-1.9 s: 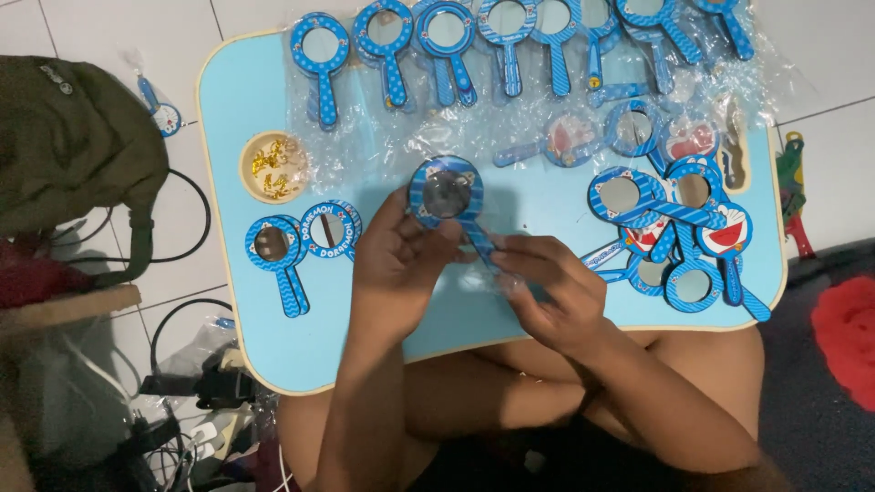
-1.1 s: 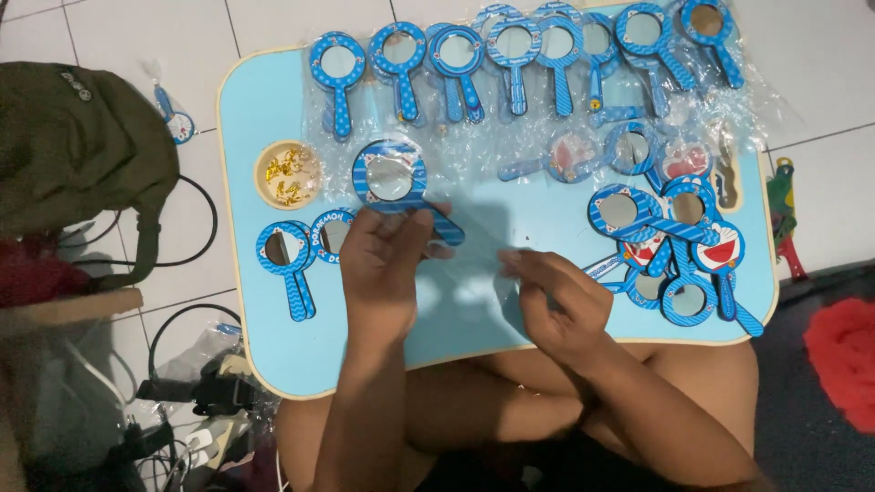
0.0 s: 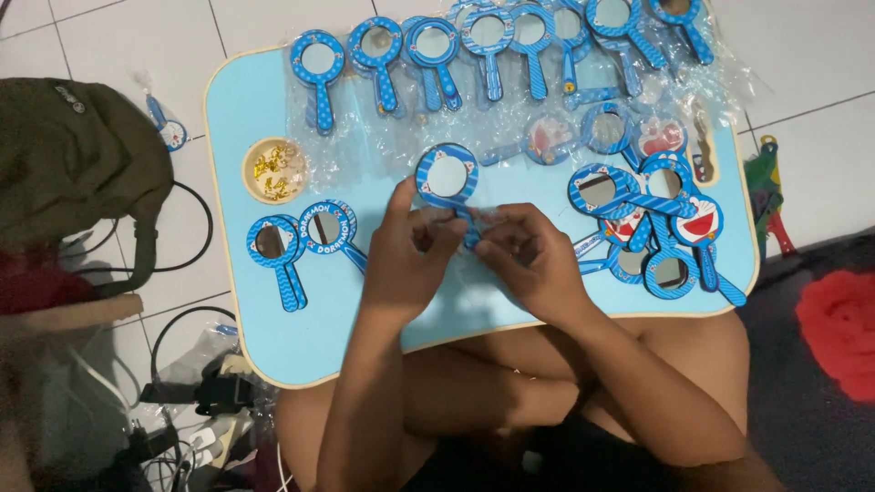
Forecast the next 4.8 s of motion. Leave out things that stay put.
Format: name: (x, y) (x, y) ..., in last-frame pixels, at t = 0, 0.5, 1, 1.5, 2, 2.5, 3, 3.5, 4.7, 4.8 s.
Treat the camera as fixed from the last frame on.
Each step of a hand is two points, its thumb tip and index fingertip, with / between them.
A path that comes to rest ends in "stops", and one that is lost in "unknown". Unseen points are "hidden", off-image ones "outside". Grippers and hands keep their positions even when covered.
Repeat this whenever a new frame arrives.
blue striped hand mirror in clear sleeve: (451, 187) (447, 208) (455, 232) (455, 220) (475, 186) (494, 167) (508, 163) (493, 161) (432, 191) (389, 182)
left hand: (461, 220)/(422, 177) (456, 231)/(414, 190) (458, 253)/(421, 216) (458, 239)/(435, 219) (450, 215)/(454, 217) (487, 236)/(483, 229) (488, 233)/(485, 236) (490, 240)/(485, 245) (436, 214)/(422, 183) (399, 209)/(381, 181)
right hand: (480, 249)/(480, 218) (480, 264)/(495, 227) (486, 295)/(501, 258) (491, 258)/(494, 222) (491, 217)/(482, 216) (507, 200)/(503, 206) (497, 216)/(504, 222) (494, 221)/(495, 223) (474, 233)/(470, 234) (469, 238)/(466, 237)

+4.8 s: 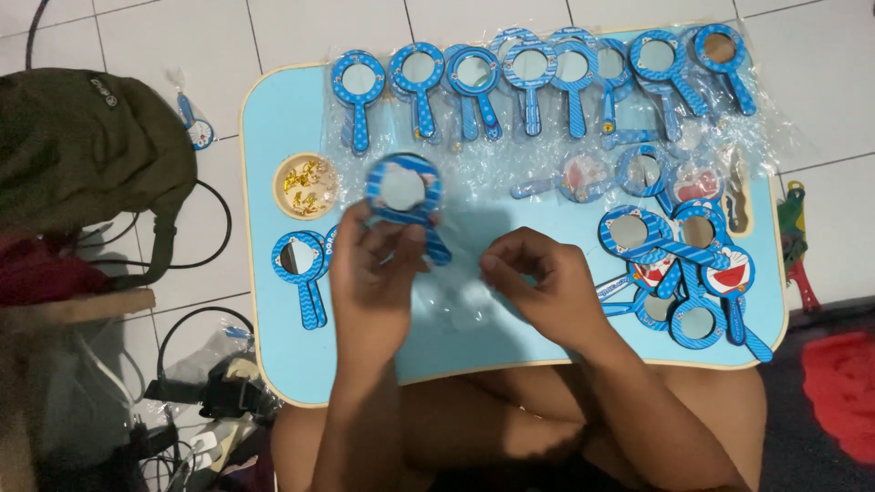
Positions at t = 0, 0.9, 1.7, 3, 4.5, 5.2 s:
blue striped hand mirror in clear sleeve: (409, 201) (476, 179) (370, 102) stops
clear plastic sleeve: hidden hidden hidden (228, 333) (476, 231) (467, 252)
left hand: (417, 230)/(400, 200) (469, 250)/(458, 223) (248, 233)/(209, 218) (176, 329)/(190, 294) outside/(523, 490) (399, 234)/(368, 225)
right hand: (487, 264)/(484, 263) (490, 257)/(488, 258) (460, 275)/(451, 256) (458, 283)/(452, 261) (533, 250)/(541, 241) (537, 222)/(524, 219)

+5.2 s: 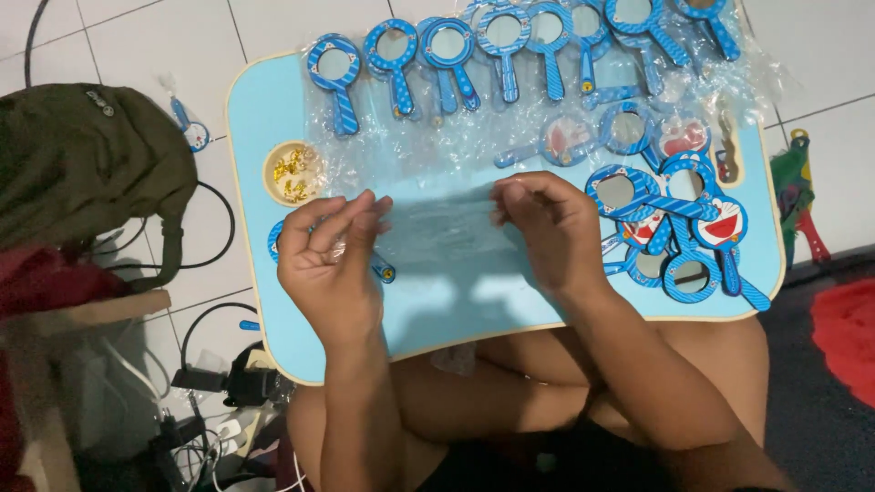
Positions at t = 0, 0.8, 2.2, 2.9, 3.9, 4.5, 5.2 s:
clear plastic sleeve: (440, 225) (442, 227) (479, 269) (468, 244) (462, 242) (485, 244) (469, 250)
left hand: (370, 211)/(339, 204) (396, 221)/(375, 206) (446, 225)/(452, 231) (432, 219)/(443, 224) (418, 217)/(419, 193) (438, 217)/(459, 226) (430, 214)/(436, 215)
right hand: (510, 191)/(496, 189) (509, 192)/(488, 173) (493, 209)/(481, 211) (491, 216)/(490, 213) (497, 217)/(492, 222) (521, 205)/(501, 210) (488, 206)/(471, 217)

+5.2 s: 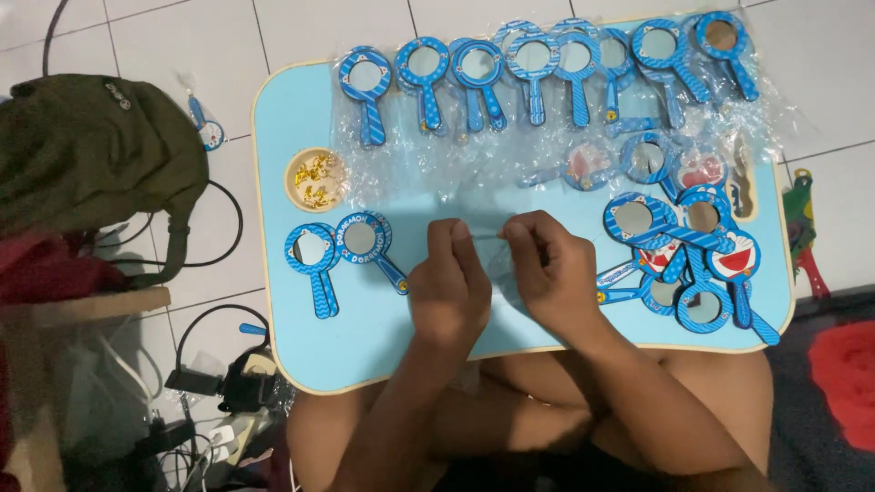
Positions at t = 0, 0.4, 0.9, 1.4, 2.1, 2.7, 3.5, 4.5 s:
clear plastic sleeve: (495, 267) (492, 265) (492, 279) (515, 240) (508, 267) (522, 267) (494, 248) (476, 229)
left hand: (459, 228)/(463, 230) (455, 227)/(457, 221) (462, 228)/(466, 226) (465, 237)/(486, 226) (494, 257)/(505, 226) (496, 270)/(502, 221) (473, 241)/(434, 180) (457, 228)/(473, 198)
right hand: (518, 224)/(500, 234) (519, 229)/(500, 239) (516, 225)/(504, 229) (554, 231)/(530, 213) (537, 244)/(536, 220) (542, 252)/(542, 191) (509, 235)/(513, 205) (487, 213)/(484, 192)

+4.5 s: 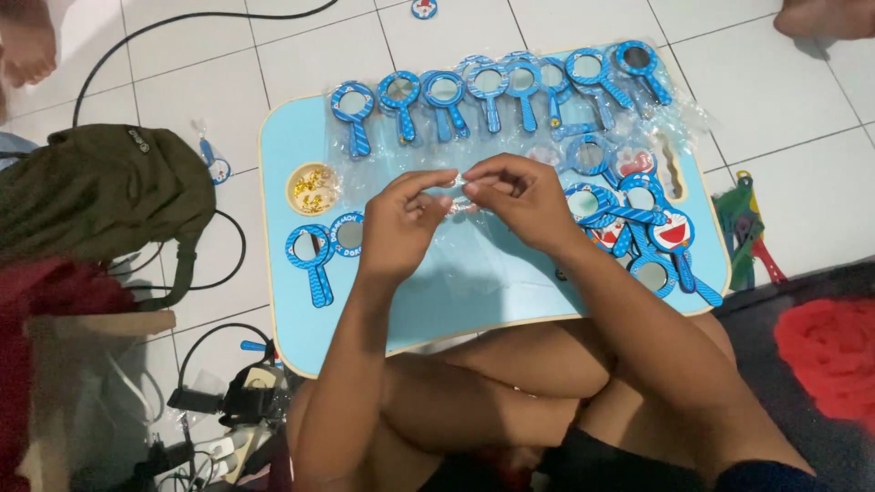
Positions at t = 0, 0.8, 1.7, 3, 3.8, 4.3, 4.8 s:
blue Doraemon-lettered hand mirror: (349, 235) (349, 235) (349, 235) (379, 235) (402, 241) (507, 136) (514, 138)
clear plastic sleeve: (462, 202) (474, 189) (470, 158) (458, 148) (445, 166) (454, 147) (353, 131)
left hand: (446, 199)/(458, 174) (457, 213)/(432, 150) (449, 191)/(447, 190) (374, 247)/(356, 195) (403, 263)/(376, 199) (483, 201)/(365, 169) (409, 177)/(395, 169)
right hand: (470, 191)/(467, 174) (486, 194)/(478, 146) (494, 189)/(488, 177) (501, 180)/(502, 140) (493, 208)/(475, 200) (512, 176)/(507, 197) (514, 176)/(504, 191)

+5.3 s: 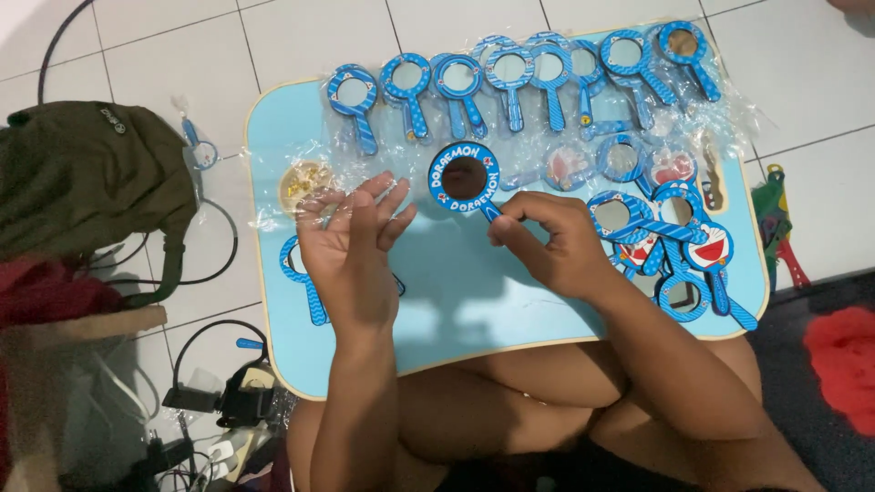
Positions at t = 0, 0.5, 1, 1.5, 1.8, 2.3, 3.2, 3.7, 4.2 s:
blue Doraemon-lettered hand mirror: (469, 183) (466, 190) (477, 173) (471, 210) (454, 228) (455, 218) (456, 219) (447, 213) (455, 201)
clear plastic sleeve: (294, 189) (283, 189) (295, 181) (292, 179) (311, 162) (329, 167) (312, 168) (348, 153) (362, 149)
left hand: (358, 194)/(340, 197) (361, 196)/(334, 189) (392, 201)/(368, 189) (354, 188)/(316, 185) (365, 185)/(325, 181) (402, 191)/(354, 180) (396, 198)/(359, 182) (417, 210)/(433, 186) (414, 211)/(422, 185)
right hand: (496, 218)/(497, 242) (499, 220)/(495, 245) (506, 207)/(503, 234) (504, 229)/(513, 255) (493, 242)/(499, 261) (491, 237)/(503, 261) (488, 233)/(502, 259) (490, 232)/(490, 257) (499, 222)/(496, 248)

